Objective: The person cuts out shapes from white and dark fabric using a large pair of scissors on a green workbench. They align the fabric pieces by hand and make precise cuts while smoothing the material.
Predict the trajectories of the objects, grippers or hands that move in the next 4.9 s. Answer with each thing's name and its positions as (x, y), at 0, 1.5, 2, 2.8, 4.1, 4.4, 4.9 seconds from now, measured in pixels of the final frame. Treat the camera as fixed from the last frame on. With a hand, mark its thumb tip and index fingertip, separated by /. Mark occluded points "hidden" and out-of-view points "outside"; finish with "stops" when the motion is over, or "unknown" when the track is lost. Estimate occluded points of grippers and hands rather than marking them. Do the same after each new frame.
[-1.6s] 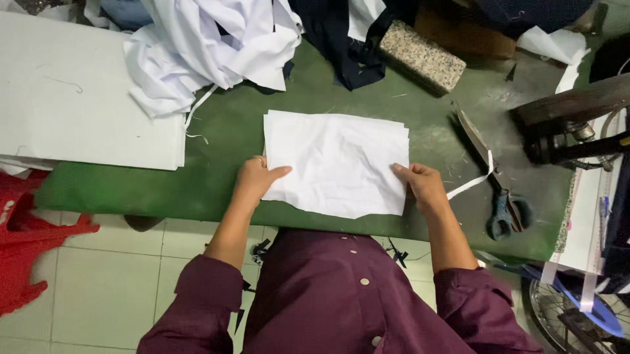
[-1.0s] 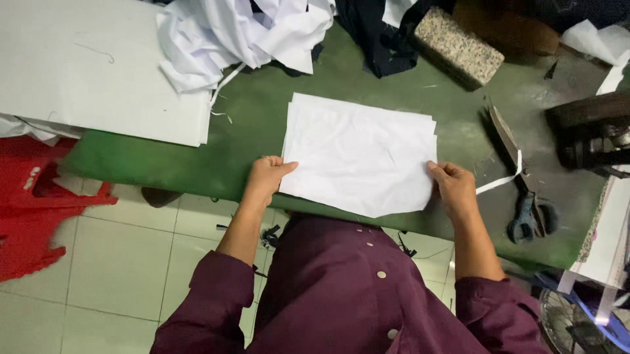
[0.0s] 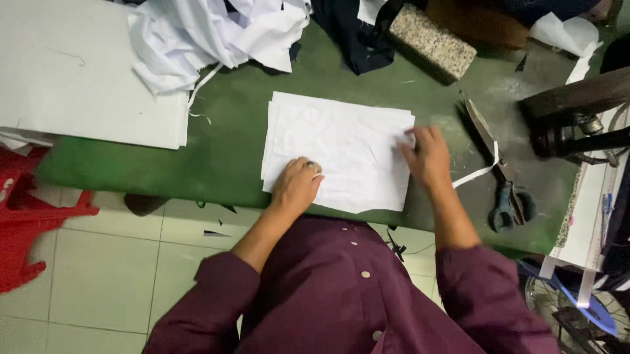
white fabric panel: (339, 155) (340, 155) (338, 154) (314, 151) (395, 135) (362, 174) (342, 172)
left hand: (319, 179)/(318, 173) (261, 118)/(263, 114) (277, 111)/(275, 110) (319, 129)/(311, 109) (316, 128)/(314, 121) (299, 139)/(296, 130) (294, 134)/(271, 143)
right hand: (403, 148)/(409, 138) (398, 126)/(401, 121) (320, 131)/(316, 123) (301, 161)/(312, 144) (448, 147)/(456, 146) (425, 178)/(432, 172) (404, 145)/(407, 153)

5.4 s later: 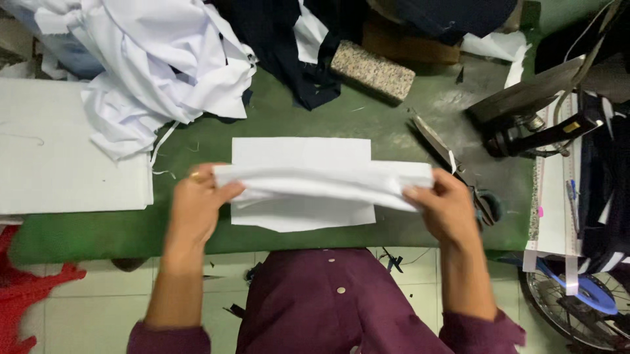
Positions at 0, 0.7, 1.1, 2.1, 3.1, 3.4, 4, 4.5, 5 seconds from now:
white fabric panel: (323, 185) (325, 161) (327, 162) (332, 151) (307, 184) (306, 182) stops
left hand: (237, 189)/(224, 169) (237, 160)/(229, 163) (235, 155)/(230, 154) (227, 139)/(212, 144) (252, 149)/(241, 150) (247, 151)/(238, 152) (249, 148)/(234, 142) (306, 199)/(286, 168) (143, 182)/(111, 163)
right hand: (399, 187)/(411, 177) (411, 145)/(412, 150) (412, 145)/(417, 151) (418, 134)/(424, 145) (366, 152)/(375, 159) (367, 149)/(380, 159) (363, 150)/(379, 145) (320, 187)/(342, 159) (313, 192)/(345, 158)

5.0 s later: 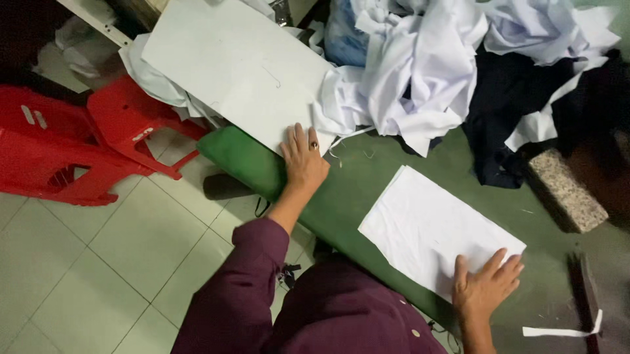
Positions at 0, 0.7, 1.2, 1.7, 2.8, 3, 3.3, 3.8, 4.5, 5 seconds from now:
large stiff white sheet: (241, 74) (231, 45) (251, 52) (255, 70) (278, 92) stops
tapered navy fabric strip: hidden hidden hidden (427, 219) (561, 318) (582, 334) (622, 334) (534, 313) (486, 283) (463, 267)
pointed navy fabric scraps: hidden (288, 129) (282, 143) (425, 213) (541, 303) (547, 308) (547, 308) (547, 308) (531, 297) (573, 287)
left hand: (320, 156)/(314, 130) (260, 35)/(287, 22) (291, 71)/(302, 66) (328, 155)/(330, 150) (477, 298)/(473, 293) (490, 309)/(484, 303) (499, 308)/(496, 306) (472, 301)/(469, 299) (492, 277)/(473, 275) (468, 261)/(451, 253)
right hand: (459, 257)/(503, 248) (325, 156)/(326, 148) (307, 121)/(308, 118) (448, 233)/(444, 233) (546, 311)/(536, 323) (574, 329)/(579, 335) (594, 334)/(626, 344) (537, 345)/outside (528, 324)/(545, 305) (514, 288)/(518, 283)

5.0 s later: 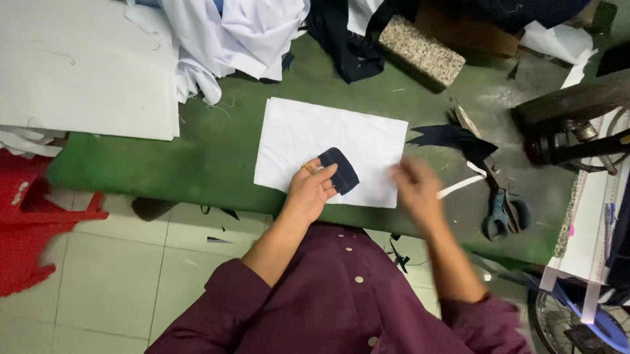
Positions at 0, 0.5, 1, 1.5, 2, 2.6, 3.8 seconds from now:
tapered navy fabric strip: (340, 170) (367, 196) stops
left hand: (341, 162)/(325, 162) (325, 185)/(319, 179) (338, 205)/(331, 200) (332, 195)/(327, 188) (327, 196)/(320, 189) (320, 196)/(317, 190) (328, 200)/(320, 197)
right hand: (395, 166)/(400, 160) (392, 198)/(398, 201) (396, 198)/(398, 202) (392, 194)/(398, 201) stops

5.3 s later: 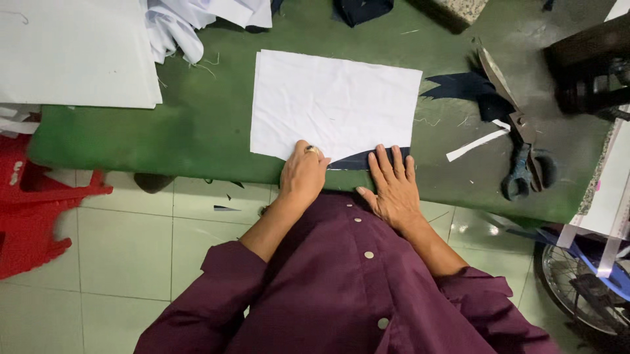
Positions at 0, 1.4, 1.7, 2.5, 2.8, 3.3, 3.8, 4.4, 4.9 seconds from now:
tapered navy fabric strip: (366, 159) (373, 159) (380, 161) stops
large blue-handled scissors: (519, 126) (519, 126) (519, 126) (510, 178) (435, 243) (298, 302) (226, 249) (231, 205) (256, 193)
left hand: (330, 162)/(320, 162) (366, 198)/(368, 156) (367, 200)/(368, 156) (382, 186)/(408, 158) (372, 182)/(402, 156) (339, 163)/(350, 156) (296, 167)/(302, 162) (317, 154)/(331, 158) (315, 151)/(333, 148)
right hand: (357, 188)/(368, 154) (366, 181)/(387, 149) (413, 173)/(436, 148) (488, 225)/(514, 199) (397, 264)/(401, 263) (266, 310)/(273, 299) (196, 264)/(201, 253) (196, 217)/(202, 209) (212, 202)/(212, 210)

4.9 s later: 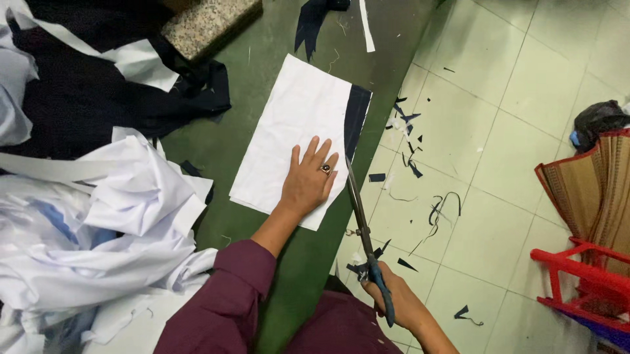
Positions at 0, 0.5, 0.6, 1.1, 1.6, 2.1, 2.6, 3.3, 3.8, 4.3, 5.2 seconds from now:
large blue-handled scissors: (365, 236) (363, 238) (362, 239) (352, 227) (351, 216) (372, 269) (379, 276) (366, 238) (360, 223) (349, 204) (339, 175)
left hand: (335, 172)/(336, 155) (334, 173)/(336, 155) (334, 173)/(336, 154) (331, 172)/(335, 153) (331, 171)/(334, 151) (336, 180)/(333, 160) (328, 192)/(326, 190) (333, 195)/(332, 193) (331, 192)/(330, 189) (325, 189)/(325, 188) (319, 183)/(318, 184)
right hand: (362, 280)/(366, 281) (365, 285)/(359, 278) (363, 287)/(355, 276) (351, 272)/(342, 262) (345, 262)/(339, 251) (369, 313)/(361, 307) (374, 320)/(359, 305) (360, 279)/(358, 269) (351, 269)/(347, 255) (344, 252)/(336, 240) (322, 221)/(320, 216)

